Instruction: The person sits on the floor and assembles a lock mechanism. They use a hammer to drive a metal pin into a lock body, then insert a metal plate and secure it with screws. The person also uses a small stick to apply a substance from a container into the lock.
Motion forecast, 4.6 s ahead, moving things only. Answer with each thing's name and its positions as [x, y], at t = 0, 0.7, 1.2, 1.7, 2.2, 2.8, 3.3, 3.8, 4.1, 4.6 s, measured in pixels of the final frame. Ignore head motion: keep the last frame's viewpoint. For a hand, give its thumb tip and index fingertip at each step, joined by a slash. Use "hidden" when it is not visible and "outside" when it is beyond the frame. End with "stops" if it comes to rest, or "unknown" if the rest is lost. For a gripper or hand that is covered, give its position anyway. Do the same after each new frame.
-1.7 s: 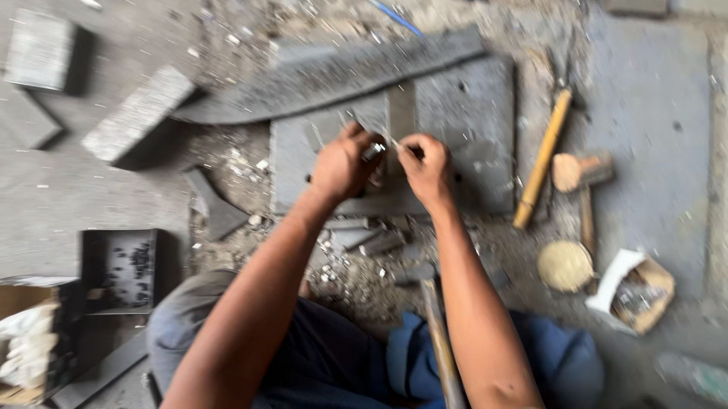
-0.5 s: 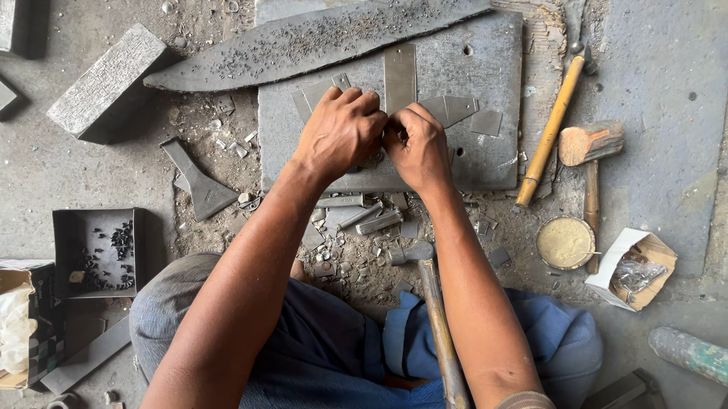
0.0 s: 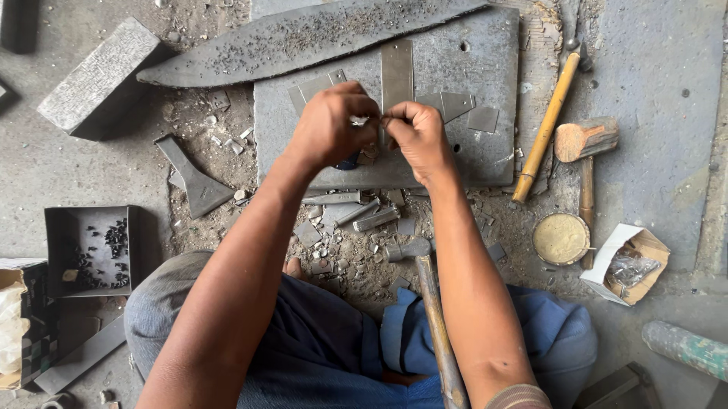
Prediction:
bunch of metal keys: [370, 134] [372, 139] [369, 149] [370, 138] [371, 127] [371, 143] [371, 140] [371, 142] [370, 153] [372, 149]
left hand: [370, 126]/[375, 115] [375, 125]/[377, 115] [374, 128]/[370, 123] [370, 127]/[368, 120] [364, 110]/[359, 107] [372, 120]/[371, 112] [372, 120]/[371, 117] [373, 119]/[377, 115] [379, 129]/[373, 119] [373, 130]/[370, 119]

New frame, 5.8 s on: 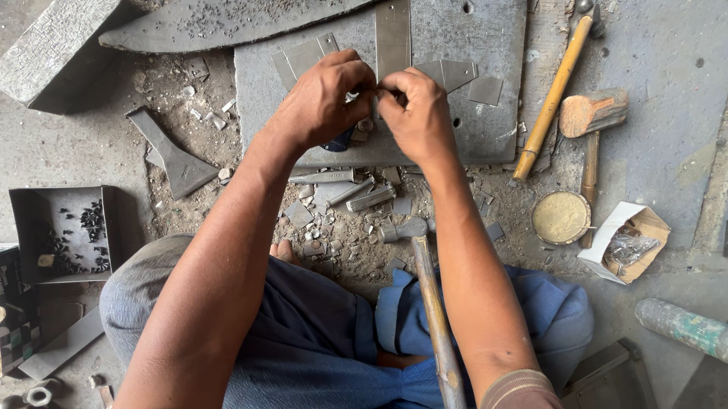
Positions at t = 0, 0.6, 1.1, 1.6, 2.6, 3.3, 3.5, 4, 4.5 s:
bunch of metal keys: [366, 123] [370, 114] [372, 119] [373, 123] [373, 121] [373, 112] [373, 110] [372, 110] [371, 103]
left hand: [368, 99]/[368, 88] [368, 90]/[372, 83] [376, 96]/[370, 86] [369, 107]/[364, 94] [372, 102]/[362, 93] [373, 93]/[377, 84] [374, 89]/[375, 83] [376, 93]/[377, 87] [376, 60]/[377, 67]

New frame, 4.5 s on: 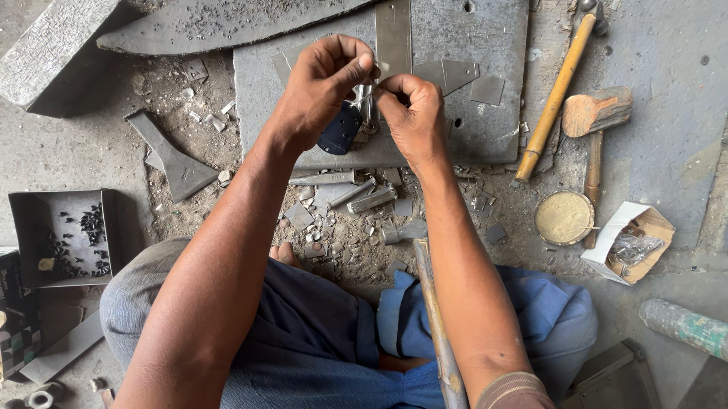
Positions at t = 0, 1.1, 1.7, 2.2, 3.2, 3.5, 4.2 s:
black lock body: [339, 131] [334, 127] [336, 129] [345, 127] [321, 124] stops
bunch of metal keys: [366, 102] [361, 86] [362, 79] [361, 79] [410, 108] [418, 122] [447, 122]
left hand: [371, 60]/[372, 66] [354, 43]/[348, 24] [351, 38]/[347, 21] [333, 33]/[328, 19] [407, 131]/[421, 73] [402, 116]/[400, 113] [397, 79]/[395, 82]
right hand: [376, 91]/[372, 93] [393, 95]/[391, 91] [367, 109]/[366, 95] [376, 99]/[379, 95] [424, 104]/[421, 102] [439, 119]/[437, 117] [471, 131]/[464, 129]

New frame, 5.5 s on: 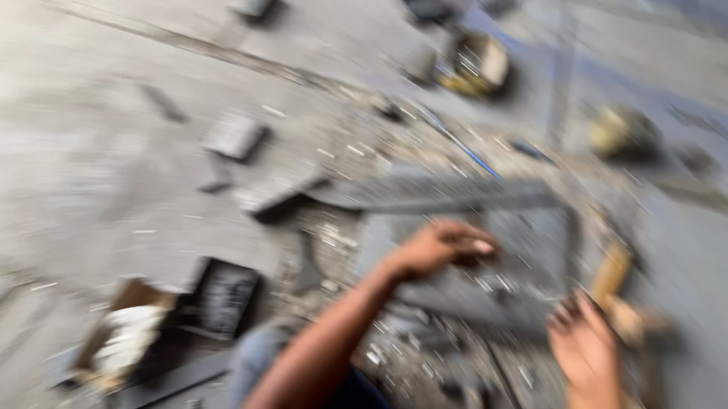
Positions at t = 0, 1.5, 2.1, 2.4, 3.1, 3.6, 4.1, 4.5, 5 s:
bunch of metal keys: [535, 293] [506, 314] [496, 294] [504, 297] [506, 299] [511, 300] [507, 295] [519, 298] [515, 305]
left hand: [484, 254]/[493, 242] [480, 248]/[480, 262] [494, 282]/[471, 292] [498, 295]/[485, 295] [500, 304]/[495, 299] [509, 306]/[504, 300] [497, 289]/[501, 288] [509, 293]/[513, 295] [514, 303]/[515, 300]
right hand: [585, 301]/[578, 295] [537, 307]/[527, 312] [522, 304]/[515, 306] [510, 308]/[511, 301] [506, 307]/[511, 300] [512, 305]/[514, 298] [524, 310]/[530, 303] [520, 305]/[529, 298] [520, 308]/[525, 300]

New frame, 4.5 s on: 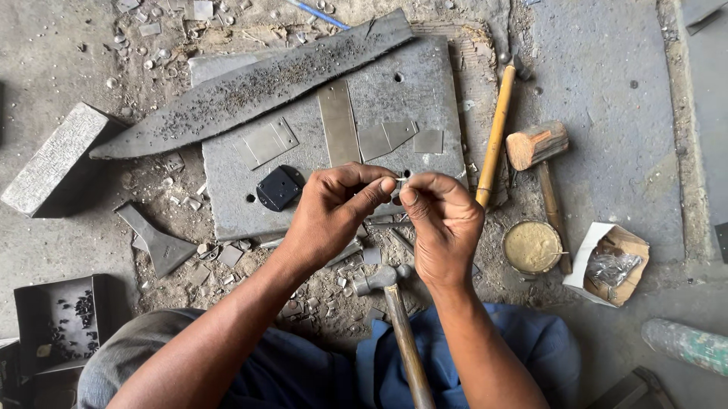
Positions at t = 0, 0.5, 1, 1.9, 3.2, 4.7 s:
bunch of metal keys: [402, 184] [399, 195] [398, 204] [396, 203] [388, 197] [394, 173]
left hand: [387, 185]/[396, 182] [394, 196]/[400, 187] [386, 189]/[391, 230] [388, 219]/[382, 205] [384, 212]/[386, 187] [291, 174]/[288, 157]
right hand: [405, 193]/[413, 179] [405, 196]/[408, 183] [406, 204]/[411, 199] [408, 202]/[406, 197] [402, 203]/[396, 196] [396, 189]/[395, 177]

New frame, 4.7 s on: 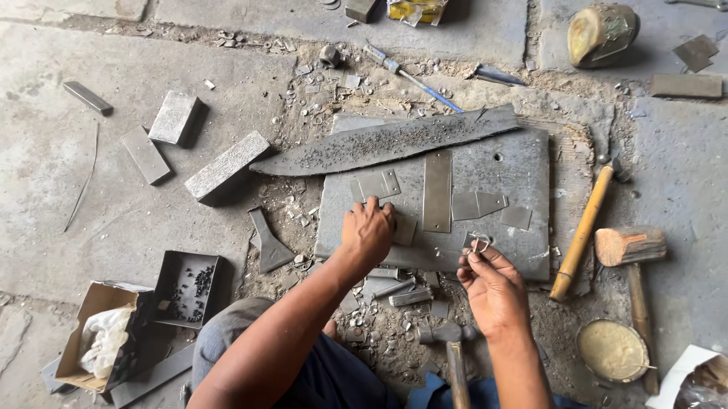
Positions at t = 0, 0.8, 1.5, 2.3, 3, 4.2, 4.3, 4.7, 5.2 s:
black lock body: [370, 224] [442, 227] [454, 231] [448, 236] [450, 250] [370, 189] [349, 166] [347, 169] [379, 191]
bunch of metal keys: [477, 244] [485, 247] [491, 242] [483, 253] [460, 263] [423, 239] [439, 207] [435, 195] [435, 195]
left hand: [382, 225]/[382, 210] [427, 210]/[436, 233] [445, 253]/[458, 206] [432, 258]/[461, 216] [455, 233]/[457, 238] [403, 211]/[390, 158] [387, 180]/[375, 143] [329, 153]/[351, 152] [393, 184]/[393, 167]
right hand: [476, 259]/[477, 248] [490, 258]/[493, 244] [501, 257]/[503, 248] [494, 261]/[494, 257] [476, 263]/[478, 254] [478, 206]/[476, 213] [493, 188]/[487, 194] [433, 224]/[447, 207] [420, 243]/[430, 239]

